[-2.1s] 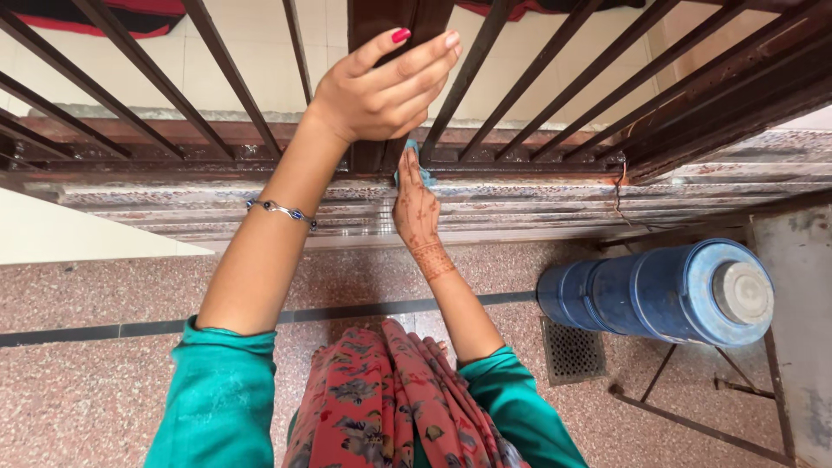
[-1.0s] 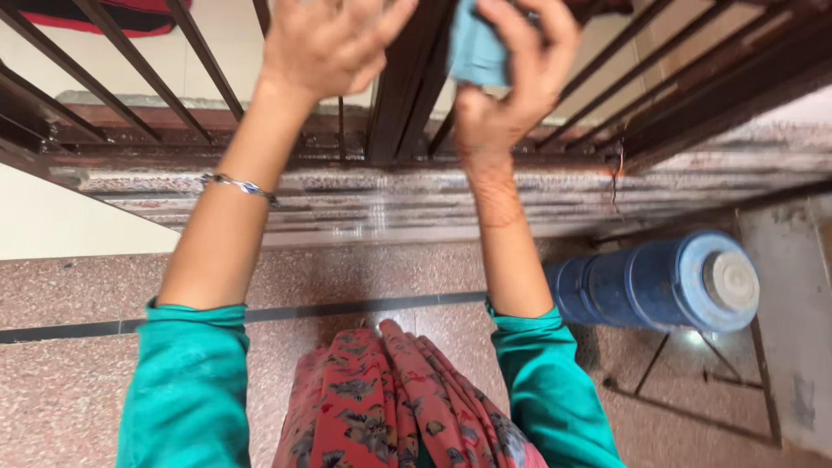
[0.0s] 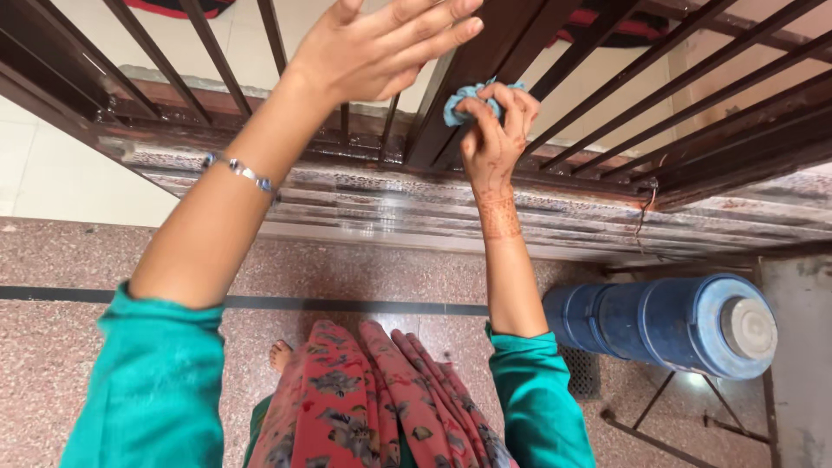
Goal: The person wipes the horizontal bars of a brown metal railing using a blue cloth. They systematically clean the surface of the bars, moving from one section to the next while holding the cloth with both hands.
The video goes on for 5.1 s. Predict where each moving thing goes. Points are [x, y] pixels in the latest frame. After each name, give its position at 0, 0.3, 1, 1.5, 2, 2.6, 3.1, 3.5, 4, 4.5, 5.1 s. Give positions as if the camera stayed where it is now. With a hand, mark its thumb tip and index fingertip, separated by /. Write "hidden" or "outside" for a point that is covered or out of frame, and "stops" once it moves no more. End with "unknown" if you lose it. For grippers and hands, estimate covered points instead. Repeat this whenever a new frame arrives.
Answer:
blue cloth: [473, 104] [499, 37] [403, 187] [420, 39] [400, 71] outside [393, 66] [388, 137] outside [353, 139] [371, 84]
left hand: [419, 40]/[466, 22] [406, 55]/[445, 30] [382, 58]/[412, 43] [343, 60]/[370, 28] [349, 56]/[372, 39] [343, 36]/[369, 27] [336, 38]/[367, 32] [336, 48]/[367, 27] [311, 45]/[327, 15] [313, 34]/[327, 7] [304, 43]/[326, 17]
right hand: [480, 121]/[463, 105] [514, 56]/[500, 34] [416, 203]/[401, 189] [420, 45]/[453, 12] [408, 84]/[427, 75] outside [400, 70]/[423, 57] [394, 140]/[403, 138] outside [367, 141]/[380, 131] [382, 88]/[404, 68]

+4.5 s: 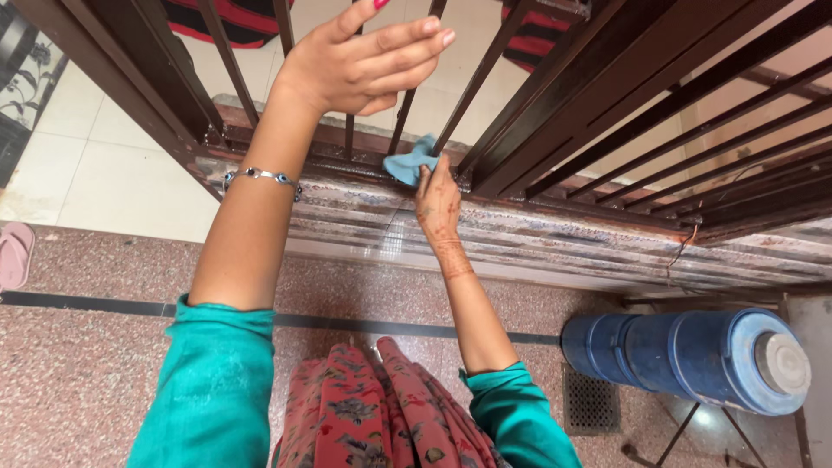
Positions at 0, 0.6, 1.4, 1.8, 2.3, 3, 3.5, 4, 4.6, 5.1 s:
blue cloth: [412, 162] [443, 112] [393, 174] [340, 68] [371, 25] [371, 158] [417, 28] [388, 104] [382, 147] [344, 173]
left hand: [407, 69]/[427, 45] [396, 77]/[424, 54] [394, 171]/[396, 133] [356, 103]/[315, 33] [368, 33]/outside [361, 145]/[351, 135] outside [380, 94]/[373, 80] [376, 149]/[366, 140] [335, 183]/[337, 162]
right hand: [427, 165]/[439, 155] [455, 116]/[476, 98] [398, 225]/[407, 157] [411, 37]/[432, 27] [422, 48]/[440, 47] [425, 44]/[434, 36] [420, 50]/[465, 37] [445, 48]/[455, 44] [442, 52]/[454, 42] [447, 57]/[459, 48]

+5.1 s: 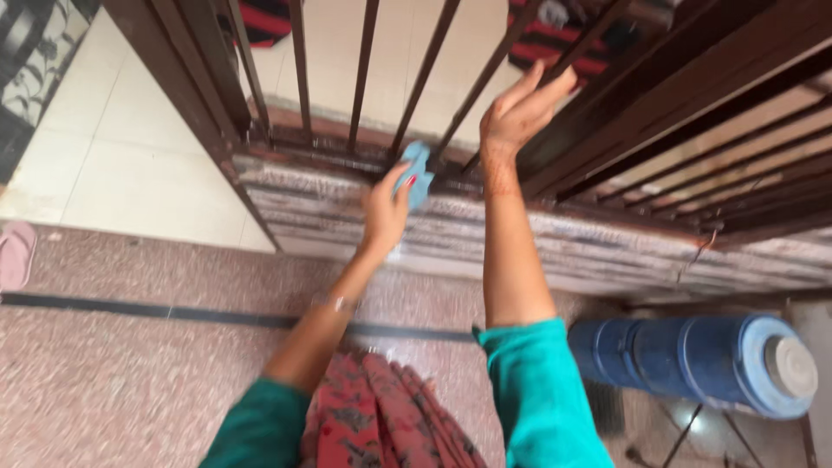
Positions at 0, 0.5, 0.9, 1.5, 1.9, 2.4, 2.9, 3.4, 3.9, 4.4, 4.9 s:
blue cloth: [415, 173] [482, 19] [426, 123] [398, 143] [449, 56] [439, 119] [411, 161] [459, 57] [434, 118] [408, 163] [397, 162]
left hand: [406, 182]/[408, 162] [466, 33]/[451, 1] [418, 123]/[412, 110] [393, 168]/[388, 138] [440, 68]/[419, 24] [430, 91]/[423, 85] [400, 156]/[398, 139] [453, 32]/outside [425, 91]/[417, 86] [403, 147]/[393, 136] [387, 159]/[384, 143]

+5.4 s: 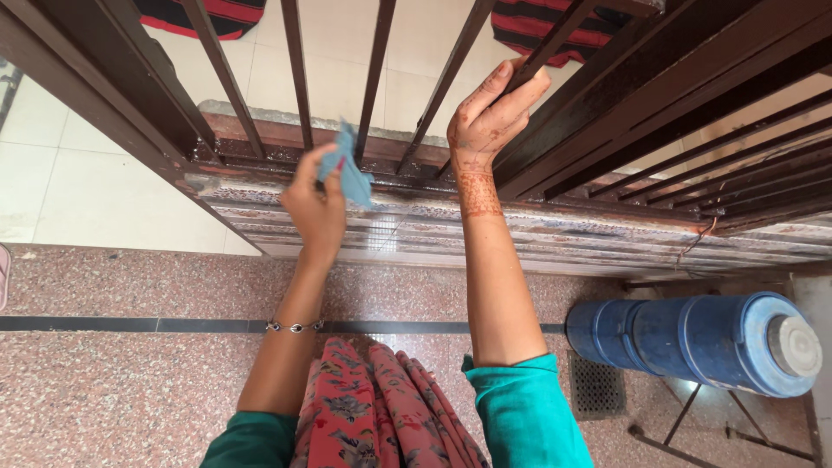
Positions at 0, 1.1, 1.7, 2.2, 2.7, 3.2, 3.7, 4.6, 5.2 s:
blue cloth: [346, 164] [328, 152] [345, 26] [341, 93] [305, 145] [273, 48] [281, 130] [263, 61] [223, 131]
left hand: [329, 164]/[335, 144] [320, 146]/[310, 135] outside [323, 82]/[317, 64] [293, 151]/[289, 130] [235, 13]/outside [267, 123]/[254, 110] [235, 34]/[220, 28] [218, 146]/[186, 110]

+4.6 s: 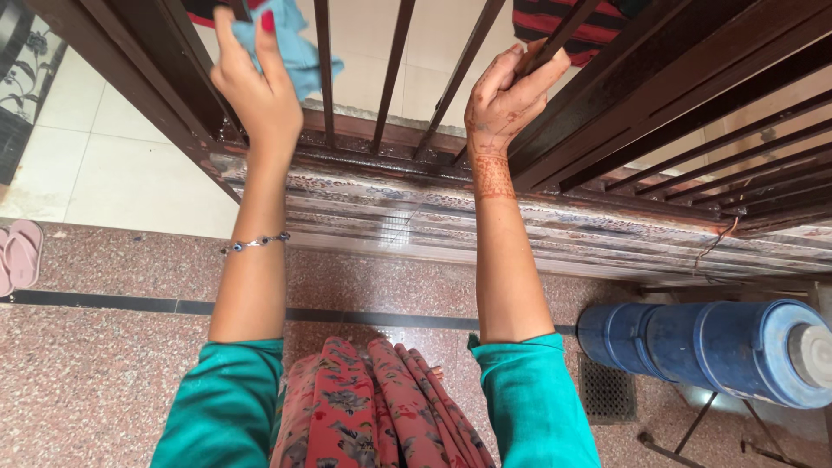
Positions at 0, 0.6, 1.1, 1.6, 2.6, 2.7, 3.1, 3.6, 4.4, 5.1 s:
blue cloth: [289, 48] [247, 116] [223, 73] [195, 20] [109, 13] [101, 12] [70, 9] [171, 126] [227, 109] [242, 91]
left hand: [263, 20]/[249, 15] [241, 131]/[213, 94] unknown
right hand: [521, 46]/[533, 41] [520, 47]/[534, 40] [523, 50]/[540, 39] [522, 47]/[539, 37] [523, 45]/[540, 36] [521, 44]/[539, 36] [517, 41]/[532, 33] [511, 40]/[528, 32] [517, 34]/[531, 28] [519, 35]/[542, 22]

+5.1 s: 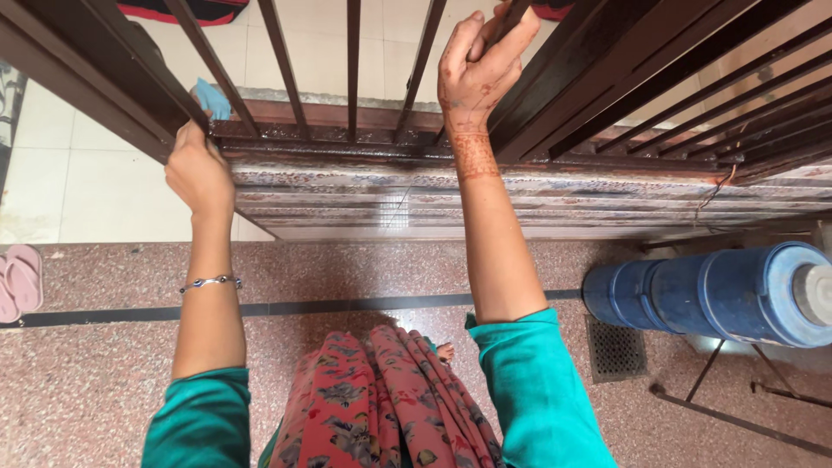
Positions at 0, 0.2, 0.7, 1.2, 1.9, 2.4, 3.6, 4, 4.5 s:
blue cloth: [209, 103] [216, 113] [200, 157] [223, 122] [268, 137] [278, 118] [318, 114] [343, 155] [370, 128]
left hand: [200, 141]/[207, 113] [196, 135]/[207, 119] [196, 171]/[196, 144] [218, 155]/[231, 122] [272, 154]/[271, 126] [273, 160]/[276, 120] [328, 161]/[325, 122] [357, 182]/[356, 156] [370, 163]/[366, 136]
right hand: [483, 13]/outside [476, 16]/outside [478, 16]/outside [481, 15]/outside [472, 22]/[491, 7] [463, 21]/[475, 24] [460, 26]/[473, 35] [452, 31]/[466, 37] [444, 37]/[458, 40]

